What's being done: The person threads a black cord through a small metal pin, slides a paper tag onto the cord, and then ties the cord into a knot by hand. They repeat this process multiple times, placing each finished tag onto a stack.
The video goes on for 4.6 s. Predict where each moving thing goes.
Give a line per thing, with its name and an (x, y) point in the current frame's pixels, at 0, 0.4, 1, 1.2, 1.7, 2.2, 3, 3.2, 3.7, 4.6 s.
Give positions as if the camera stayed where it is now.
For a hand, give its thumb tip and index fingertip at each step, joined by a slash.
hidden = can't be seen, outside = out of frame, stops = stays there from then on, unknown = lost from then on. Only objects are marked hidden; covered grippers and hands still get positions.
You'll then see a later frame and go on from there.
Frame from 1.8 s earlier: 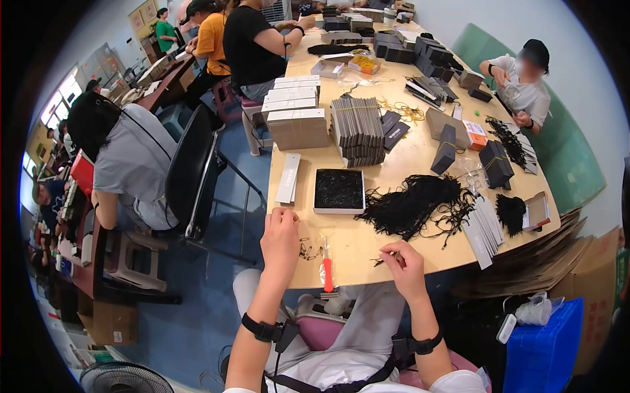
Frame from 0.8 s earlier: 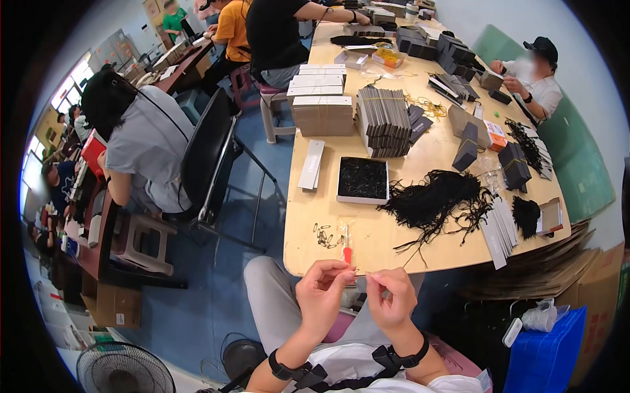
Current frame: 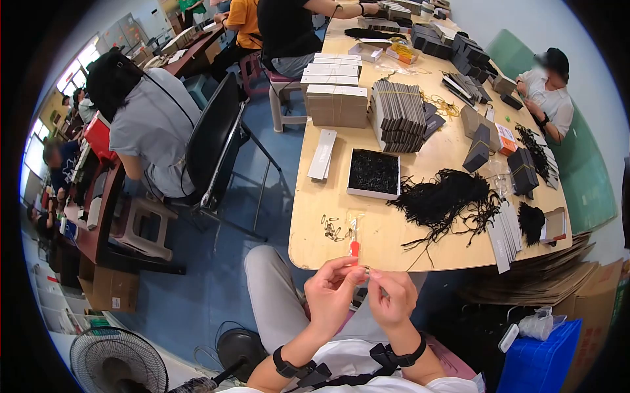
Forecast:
black cord: (367, 273) (369, 273) (361, 291) (359, 292) (360, 295) (358, 297) (379, 264) (363, 302) (362, 338) (355, 315)
small metal pin: (363, 269) (366, 269) (364, 275) (362, 279) (360, 285) (360, 287) (325, 281) hidden hidden hidden
left hand: (358, 269)/(355, 259) (359, 272)/(353, 261) (359, 282)/(355, 270) (355, 282)/(352, 270) (360, 291)/(353, 279) (356, 292)/(354, 287) (315, 281)/(312, 281) (356, 305)/(355, 303) (351, 318)/(350, 316) (365, 317)/(364, 314)
right hand: (371, 272)/(378, 273) (371, 272)/(380, 265) (368, 277)/(374, 277) (365, 280)/(370, 279) (366, 284)/(370, 281) (362, 290)/(366, 286) (412, 261)/(403, 259) (376, 287)/(372, 289) (375, 355)/(369, 353) (368, 319)/(369, 312)

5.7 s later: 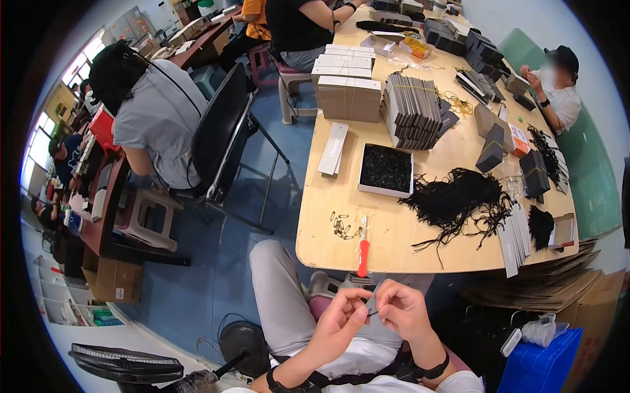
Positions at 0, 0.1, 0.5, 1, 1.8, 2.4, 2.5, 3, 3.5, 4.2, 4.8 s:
black cord: (372, 313) (363, 310) (352, 328) (377, 314) (374, 309) (368, 316) (368, 318) (367, 322) (360, 318) (355, 306) (357, 304)
left hand: (369, 309)/(368, 297) (365, 309)/(362, 300) (349, 301)/(362, 302) (375, 321)/(378, 316) (365, 313)/(370, 309) (374, 320)/(376, 315) (374, 321)/(376, 317) (363, 324)/(369, 322) (364, 324)/(366, 315) (362, 308)/(357, 301) (359, 305)/(362, 301)
right hand: (378, 308)/(380, 306) (382, 300)/(384, 299) (367, 315)/(376, 310) (380, 307)/(383, 303) (385, 305)/(388, 301) (379, 312)/(380, 309) (378, 314)/(378, 311) (373, 319)/(378, 313) (378, 319)/(377, 312) (373, 305)/(377, 300) (374, 305)/(375, 301)

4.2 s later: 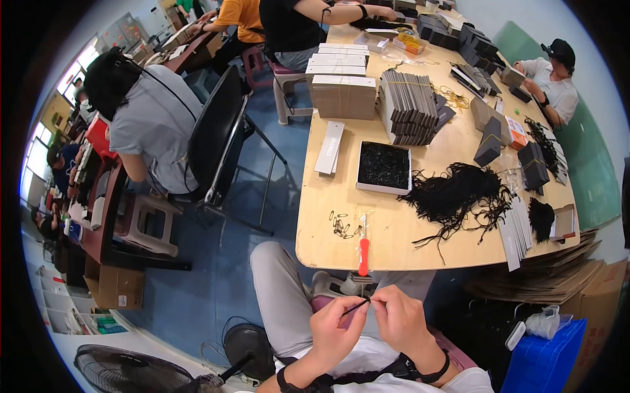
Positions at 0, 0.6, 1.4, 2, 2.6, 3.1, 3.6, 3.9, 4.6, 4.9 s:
black cord: (357, 306) (359, 304) (351, 305) (355, 312) (353, 313) (356, 313) (370, 312) (376, 321) (378, 319) (370, 316)
left hand: (364, 307)/(359, 300) (361, 305)/(364, 300) (359, 307)/(361, 300) (362, 309)/(361, 303) (365, 311)/(365, 306) (363, 312)/(366, 308) (365, 310)/(366, 306) (368, 320)/(367, 316) (353, 316)/(362, 312) (336, 311)/(340, 305)
right hand: (375, 304)/(379, 299) (376, 304)/(377, 299) (377, 304)/(371, 295) (383, 308)/(378, 303) (387, 310)/(382, 305) (378, 315)/(377, 308) (377, 314)/(382, 310) (384, 324)/(389, 319) (399, 326)/(401, 319) (398, 322)/(399, 315)

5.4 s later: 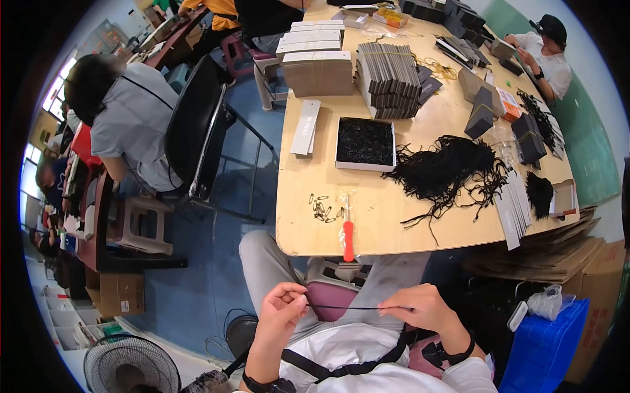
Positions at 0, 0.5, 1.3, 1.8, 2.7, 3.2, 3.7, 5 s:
black cord: (345, 308) (342, 305) (371, 285) (359, 292) (360, 296) (362, 303) hidden hidden
left hand: (300, 296)/(301, 289) (299, 295)/(305, 288) (343, 286)/(339, 278) (344, 277)/(343, 272) (349, 293)/(345, 291) (351, 302)/(345, 298) (347, 316)/(342, 312) (361, 333)/(360, 320)
right hand: (384, 313)/(383, 304) (382, 313)/(384, 309) (394, 293)/(395, 291) (371, 301)/(369, 298) (369, 301)/(367, 296) (373, 307)/(372, 304) (365, 327)/(367, 321) (359, 330)/(356, 313)

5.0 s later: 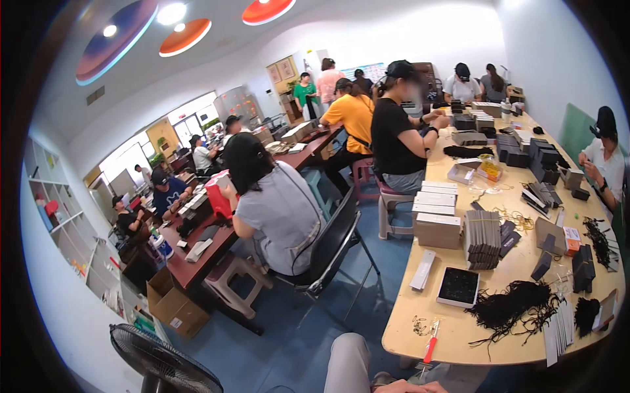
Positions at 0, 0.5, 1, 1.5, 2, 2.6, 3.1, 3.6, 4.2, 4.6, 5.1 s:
gray paper tag: (433, 374) (449, 375) (463, 376) (477, 376) (556, 340) (549, 348) stops
black cord: hidden hidden hidden hidden hidden (481, 341) (435, 364) (449, 354) (456, 342) (454, 344) (451, 343)

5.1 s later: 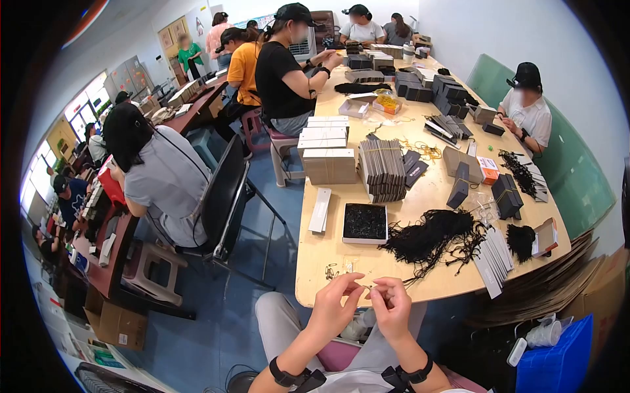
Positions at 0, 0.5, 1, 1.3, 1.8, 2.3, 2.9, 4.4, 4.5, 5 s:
black cord: (371, 289) (366, 295) (387, 293) (366, 322) (357, 340) (366, 336) (354, 336) (363, 340) (362, 338) (359, 326)
left hand: (360, 290)/(361, 276) (362, 299)/(362, 295) (353, 313)/(350, 311) (362, 316)/(365, 316) (352, 320)/(352, 319) (363, 338)/(361, 333) (354, 331)/(351, 329) (360, 340)/(361, 340) (358, 336)/(360, 332) (346, 330)/(352, 331)
right hand: (373, 291)/(376, 282) (372, 294)/(373, 291) (426, 267)/(418, 264) (365, 315)/(370, 310) (376, 351)/(368, 345) (363, 327)/(366, 322) (354, 329)/(361, 326) (364, 337)/(364, 334) (363, 335)/(364, 331) (368, 324)/(370, 321)

